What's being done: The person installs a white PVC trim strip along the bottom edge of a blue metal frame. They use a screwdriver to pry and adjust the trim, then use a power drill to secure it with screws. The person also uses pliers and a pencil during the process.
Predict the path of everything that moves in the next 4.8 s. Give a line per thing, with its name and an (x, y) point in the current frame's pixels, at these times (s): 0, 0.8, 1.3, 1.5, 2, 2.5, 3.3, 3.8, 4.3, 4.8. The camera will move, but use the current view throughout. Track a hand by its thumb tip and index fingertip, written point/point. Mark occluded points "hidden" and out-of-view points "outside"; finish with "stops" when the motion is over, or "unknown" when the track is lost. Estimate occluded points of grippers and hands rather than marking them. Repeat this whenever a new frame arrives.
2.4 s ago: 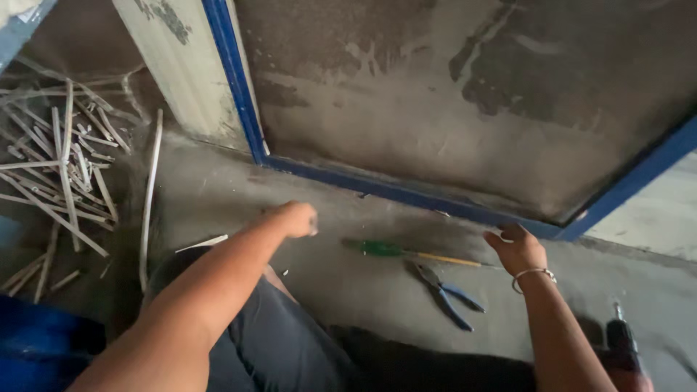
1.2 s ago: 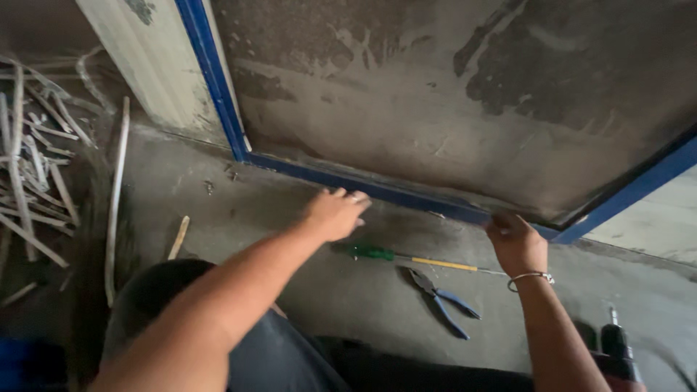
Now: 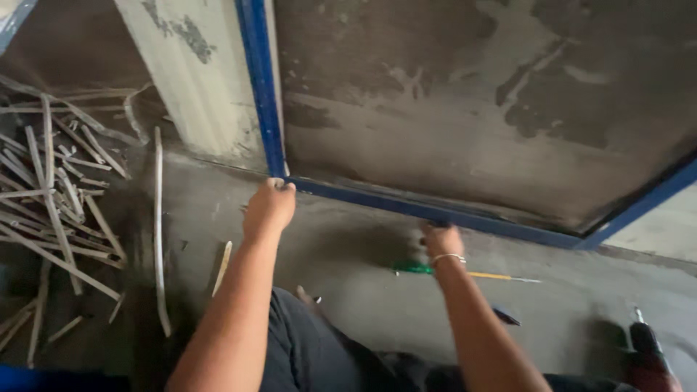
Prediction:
blue metal frame with clear pane: (457, 109) (460, 105) (441, 106) (438, 102) (565, 75) (487, 73) (466, 94) (474, 105) stops
orange corded power drill: (651, 368) (651, 368) (651, 368) (651, 368) (651, 368) (651, 368) (651, 368) outside outside outside
left hand: (291, 184)/(279, 183) (279, 29)/(210, 21) (357, 10)/outside unknown
right hand: (421, 223)/(425, 224) (508, 228)/(496, 228) (503, 225)/(491, 231) (513, 225)/(501, 233) outside (614, 335)/(630, 326) outside outside outside outside

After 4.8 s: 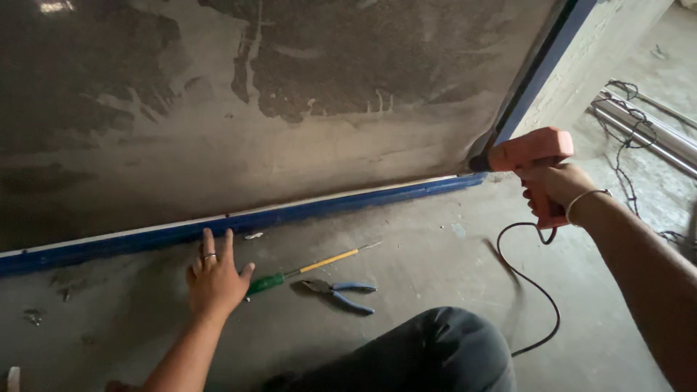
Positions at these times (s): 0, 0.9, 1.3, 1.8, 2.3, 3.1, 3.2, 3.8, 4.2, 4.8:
orange corded power drill: (531, 152) (511, 146) (505, 131) (505, 127) (502, 157) (92, 297) (68, 293) (118, 242) (127, 225) (81, 215)
left hand: (252, 266)/(226, 230) (250, 267)/(224, 230) (253, 263)/(225, 227) (253, 263)/(223, 227) (238, 256)/(204, 222) (183, 267)/(164, 236) (179, 260)/(169, 238) (180, 277)/(164, 257) (181, 272)/(163, 252) (182, 269)/(165, 251)
right hand: (518, 172)/(525, 184) (499, 170)/(512, 182) (499, 155)/(515, 163) (507, 152)/(520, 161) (498, 174)/(514, 185) (253, 248)/(265, 252) (237, 249)/(251, 253) (251, 228)/(264, 227) (230, 227)/(243, 225) (200, 218)/(219, 216)

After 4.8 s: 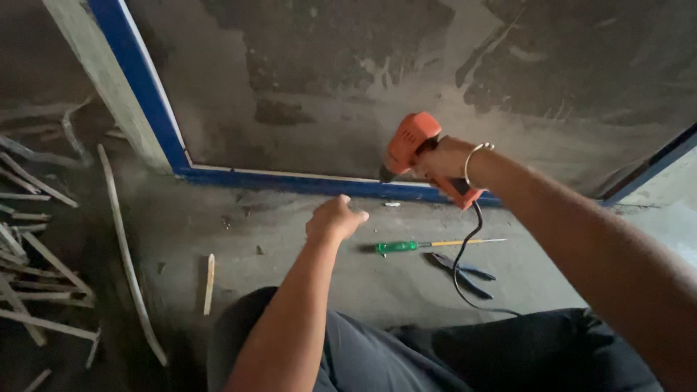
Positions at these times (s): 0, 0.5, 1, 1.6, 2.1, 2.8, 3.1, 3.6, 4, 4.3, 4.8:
orange corded power drill: (412, 145) (404, 150) (389, 128) (399, 126) (400, 137) (368, 97) (311, 103) (257, 124) (238, 117) (196, 103) (185, 105)
left hand: (366, 216)/(344, 200) (370, 215)/(348, 197) (368, 213)/(346, 196) (369, 215)/(347, 198) (370, 209)/(348, 187) (285, 164)/(282, 163) (268, 145)/(259, 153) (244, 138)/(244, 133) (236, 139)/(238, 133) (214, 162)/(230, 150) (175, 177)/(180, 171)
right hand: (415, 175)/(423, 178) (420, 177)/(431, 178) (411, 157)/(417, 156) (417, 157)/(423, 157) (418, 169)/(431, 167) (368, 141)/(377, 135) (310, 143)/(318, 133) (261, 150)/(270, 148) (249, 146)/(256, 144) (218, 134)/(229, 134) (209, 135)/(213, 133)

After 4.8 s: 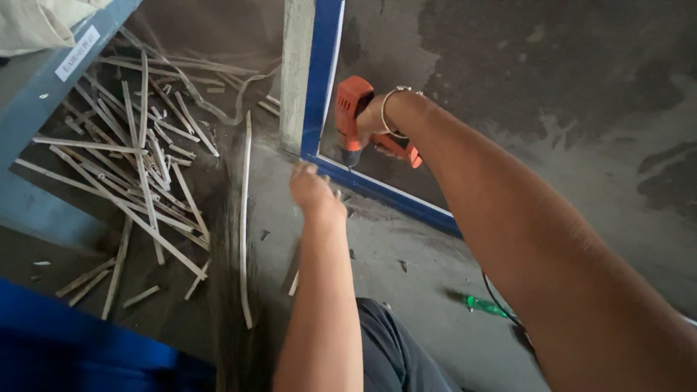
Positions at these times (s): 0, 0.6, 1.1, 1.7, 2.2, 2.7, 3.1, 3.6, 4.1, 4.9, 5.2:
orange corded power drill: (353, 112) (383, 132) (596, 271) (603, 331) (537, 263) (406, 195) (394, 201) (398, 201) (399, 202) (404, 196) (406, 197)
left hand: (309, 169)/(311, 163) (359, 178)/(349, 171) (377, 196)/(369, 185) (488, 277)/(494, 251) (405, 187)/(398, 179) (333, 155)/(307, 145) (336, 155)/(313, 143) (340, 154)/(318, 144) (342, 154)/(319, 144) (335, 165)/(321, 145) (330, 161)/(325, 145)
right hand: (363, 145)/(364, 144) (390, 167)/(397, 162) (583, 294)/(574, 298) (605, 356)/(583, 358) (531, 281)/(512, 284) (401, 202)/(393, 209) (391, 209)/(381, 215) (393, 211)/(384, 215) (394, 211)/(383, 216) (396, 205)/(390, 211) (400, 205)/(393, 211)

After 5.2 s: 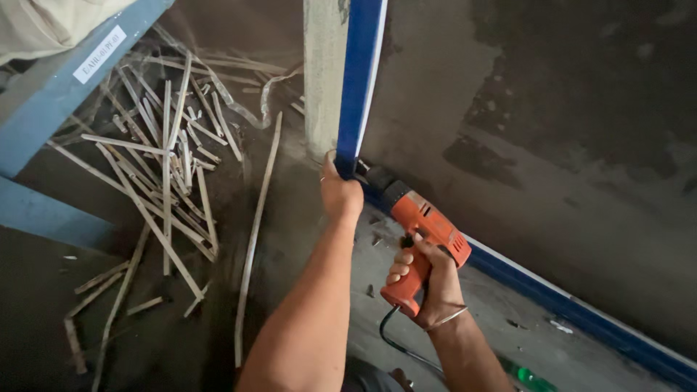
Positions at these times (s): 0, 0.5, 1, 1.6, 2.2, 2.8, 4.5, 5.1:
blue metal frame with clear pane: (528, 142) (528, 142) (528, 142) (528, 142) (528, 142) (528, 142) outside hidden
orange corded power drill: (427, 226) (430, 233) (464, 269) (593, 164) (509, 94) (535, 66) (657, 153) hidden
left hand: (345, 170)/(341, 151) (349, 173)/(334, 167) (346, 161)/(337, 160) outside outside (388, 7)/outside outside unknown
right hand: (418, 236)/(408, 243) (426, 242)/(414, 247) (457, 282)/(440, 286) (539, 201)/(531, 190) (464, 124)/(459, 128) (484, 104)/(483, 104) (621, 172)/(628, 158) unknown

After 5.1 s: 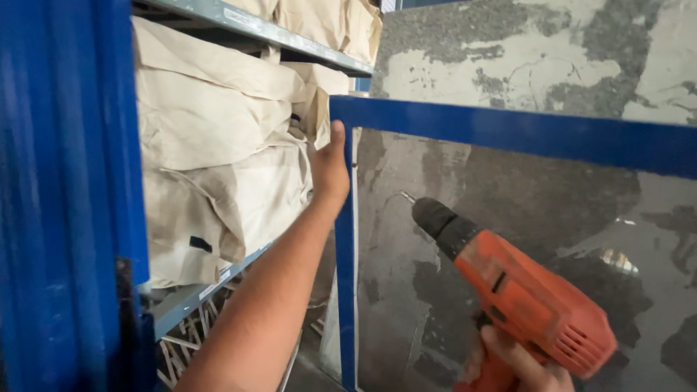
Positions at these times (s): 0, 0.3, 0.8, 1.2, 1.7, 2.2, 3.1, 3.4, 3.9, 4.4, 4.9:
blue metal frame with clear pane: (528, 256) (513, 254) (500, 258) (517, 261) (534, 267) (561, 261) outside stops
orange corded power drill: (523, 296) (460, 260) (417, 253) (420, 227) (433, 225) (476, 260) outside outside hidden hidden hidden
left hand: (341, 124)/(353, 150) (324, 135)/(339, 165) (320, 136)/(339, 162) (321, 136)/(340, 148) (336, 133)/(351, 147) (366, 144)/(356, 147) outside outside outside outside outside
right hand: (492, 333)/(496, 293) (435, 293)/(439, 278) (406, 287)/(409, 270) (424, 270)/(428, 266) (427, 271)/(428, 263) (456, 295)/(457, 281) outside unknown

